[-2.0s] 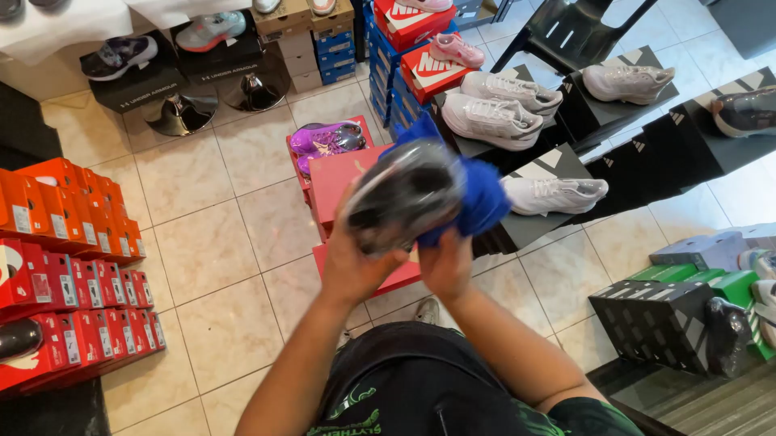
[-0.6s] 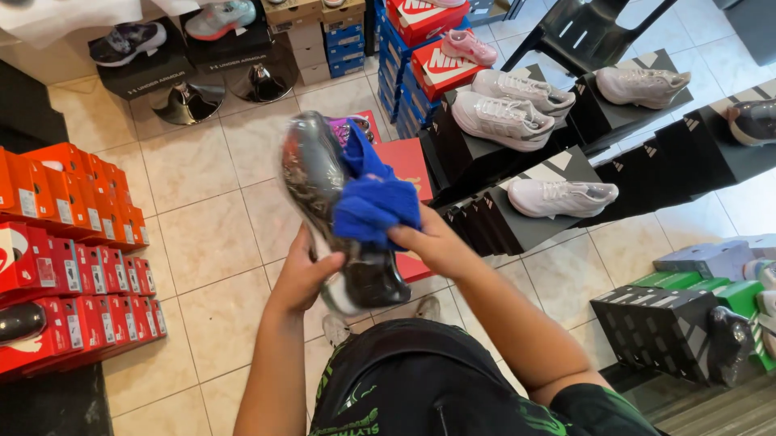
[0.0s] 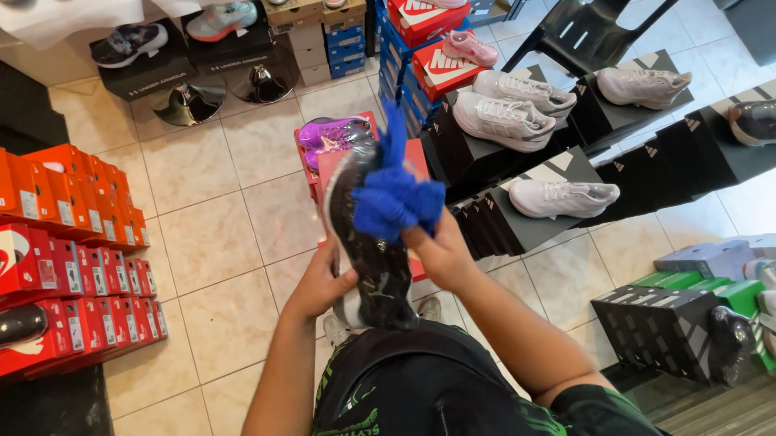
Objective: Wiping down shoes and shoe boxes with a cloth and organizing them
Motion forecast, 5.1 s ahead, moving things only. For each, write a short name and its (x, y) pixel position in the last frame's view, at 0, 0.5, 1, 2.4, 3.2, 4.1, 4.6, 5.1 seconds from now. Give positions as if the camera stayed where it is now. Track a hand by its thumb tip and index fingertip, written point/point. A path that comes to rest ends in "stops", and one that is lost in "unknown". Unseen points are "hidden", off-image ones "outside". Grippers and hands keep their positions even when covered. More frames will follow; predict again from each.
black plastic-wrapped shoe: (364, 240) (362, 240) (339, 185) (303, 397) outside outside outside (73, 352)
blue cloth: (395, 196) (387, 227) (350, 246) (293, 284) (36, 361) outside (81, 301) (144, 309)
left hand: (362, 273)/(360, 221) (363, 268)/(368, 222) (364, 238)/(347, 195) (276, 416)/(289, 380) outside outside outside (76, 362)/(55, 339)
right hand: (406, 224)/(407, 177) (399, 283)/(383, 232) (376, 287)/(343, 262) (308, 290)/(290, 300) (32, 398)/(26, 400) outside (44, 269)/(68, 293) (126, 322)/(148, 299)

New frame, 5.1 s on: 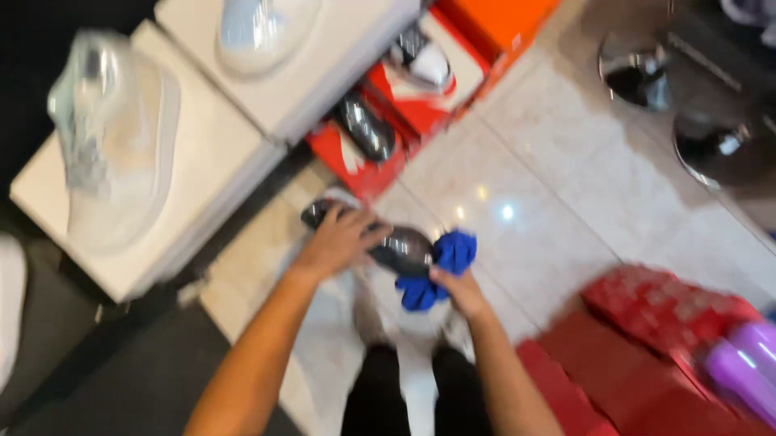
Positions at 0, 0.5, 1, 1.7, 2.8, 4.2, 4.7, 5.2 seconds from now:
black plastic-wrapped shoe: (373, 236) (347, 164) (341, 165) (321, 155) (346, 160) (346, 160) hidden hidden
blue cloth: (441, 266) (391, 198) (401, 171) (385, 166) (401, 170) outside outside outside
left hand: (373, 261)/(391, 229) (336, 178)/(355, 156) (343, 163)/(318, 138) (313, 152)/(290, 130) (335, 167)/(314, 140) outside outside outside
right hand: (427, 269)/(445, 250) (380, 198)/(383, 192) (388, 185)/(390, 171) (374, 183)/(377, 145) (396, 194)/(395, 151) outside outside outside

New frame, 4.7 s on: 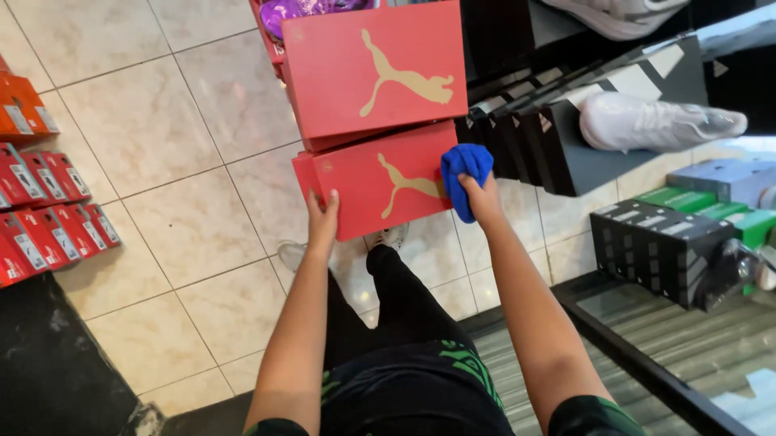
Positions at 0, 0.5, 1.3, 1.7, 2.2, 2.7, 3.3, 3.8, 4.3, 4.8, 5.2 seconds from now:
blue cloth: (464, 176) (454, 182) (436, 179) (425, 183) (429, 181) (429, 178) (439, 173) (458, 73) (378, 61) (435, 41) (353, 28)
red Puma shoe box: (390, 179) (387, 179) (384, 179) (385, 184) (388, 188) (386, 190) (389, 195) stops
left hand: (339, 186)/(314, 185) (341, 196)/(321, 190) (316, 184)/(298, 173) (318, 84)/(290, 75) (319, 88)/(299, 80) (317, 87)/(298, 80) (317, 89)/(296, 81) (312, 95)/(294, 80) (318, 99)/(297, 86) (315, 99)/(296, 86) (323, 101)/(298, 88)
right hand: (461, 170)/(471, 158) (441, 179)/(446, 179) (432, 187)/(442, 167) (405, 208)/(410, 168) (407, 198)/(414, 167) (408, 191)/(418, 167) (427, 181)/(442, 153) (443, 82)/(484, 38) (334, 74)/(342, 32) (403, 33)/(438, 8) (326, 44)/(317, 8)

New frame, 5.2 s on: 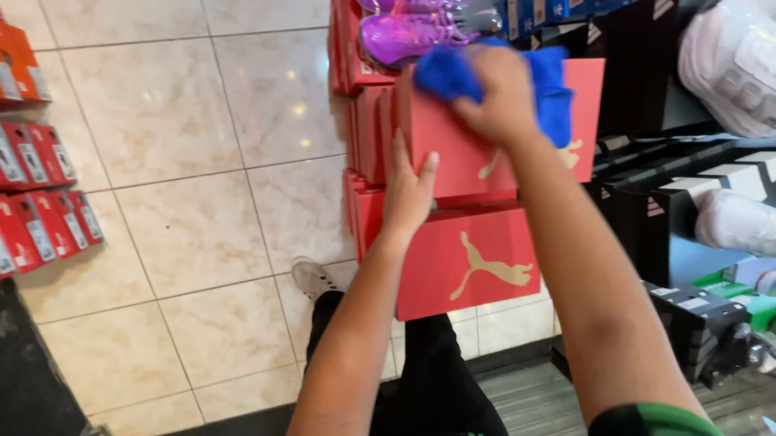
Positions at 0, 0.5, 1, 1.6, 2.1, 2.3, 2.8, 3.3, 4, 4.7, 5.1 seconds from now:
blue cloth: (497, 87) (489, 70) (567, 128) (605, 157) (450, 209) (418, 228) (378, 190) (374, 103) (372, 167) (475, 265) (537, 235)
red Puma shoe box: (500, 128) (497, 128) (491, 128) (486, 123) (492, 120) (493, 124) (499, 130) (491, 138) (477, 142) (495, 158) (500, 158)
left hand: (433, 156)/(398, 132) (428, 154)/(394, 130) (431, 155)/(398, 128) (434, 148)/(406, 126) (436, 149)/(403, 123) (432, 150)/(393, 132) (361, 186)/(357, 177) (371, 104)/(376, 92) (362, 170)/(369, 168) (488, 285)/(488, 263) (586, 233)/(594, 233)
right hand: (457, 96)/(459, 56) (429, 48)/(452, 48) (504, 155)/(510, 102) (609, 140)/(597, 140) (459, 176)/(438, 182) (426, 207)/(415, 204) (495, 139)/(514, 106) (482, 123)/(494, 81) (496, 91)/(504, 71) (570, 308)/(581, 306) (576, 308)/(569, 311)

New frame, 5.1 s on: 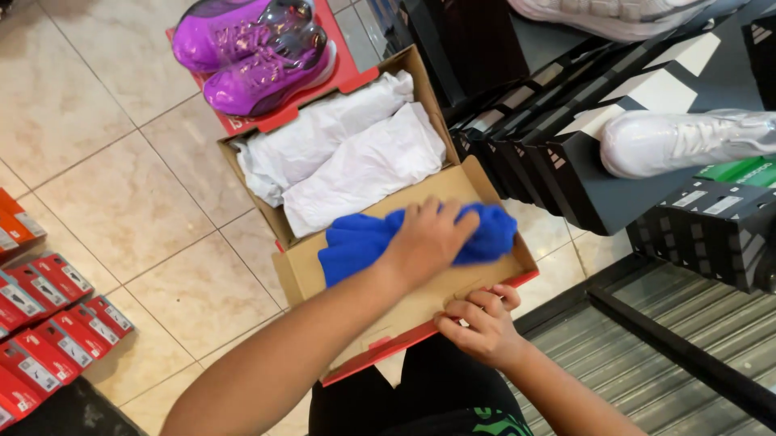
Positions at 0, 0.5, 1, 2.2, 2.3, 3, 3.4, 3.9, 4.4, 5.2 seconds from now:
blue cloth: (406, 242) (399, 265) (252, 229) (290, 260) (283, 275) outside outside (159, 405) (184, 367) (174, 422)
red Puma shoe box: (352, 176) (365, 165) (347, 175) (330, 151) (324, 166) (180, 433) outside (108, 399) (114, 377) (105, 378)
left hand: (457, 224)/(464, 221) (462, 278)/(453, 265) (271, 244)/(252, 234) (273, 194)/(262, 181) (261, 213)/(252, 194) outside outside (119, 413)/(119, 410) (118, 393)/(126, 385) (154, 409)/(172, 405)
right hand: (445, 315)/(439, 319) (456, 313)/(442, 321) (438, 319)/(438, 298) (398, 114)/(408, 93) (394, 124)/(406, 95) (263, 398)/(267, 337) outside/(191, 404) (141, 383)/(157, 350) (137, 364)/(149, 336) (155, 373)/(166, 354)

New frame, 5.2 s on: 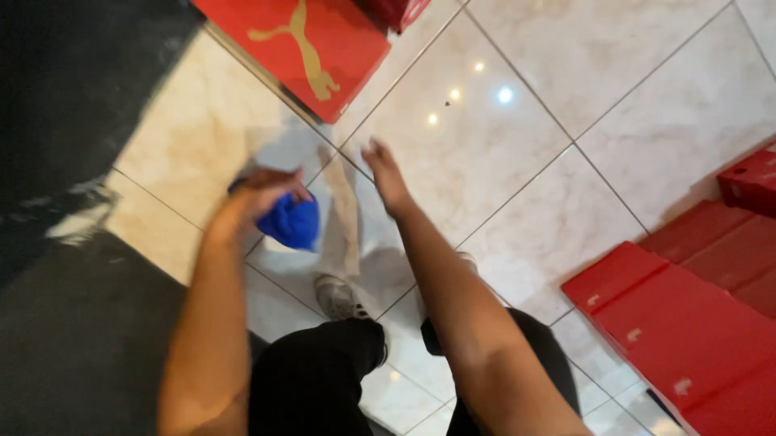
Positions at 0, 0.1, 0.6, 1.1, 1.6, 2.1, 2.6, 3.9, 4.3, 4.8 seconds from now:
blue cloth: (285, 216) (294, 240) outside outside outside outside outside outside outside outside
left hand: (302, 172)/(308, 196) (317, 210)/(327, 227) unknown
right hand: (360, 145)/(371, 138) (383, 203)/(366, 193) outside outside outside outside outside outside outside outside

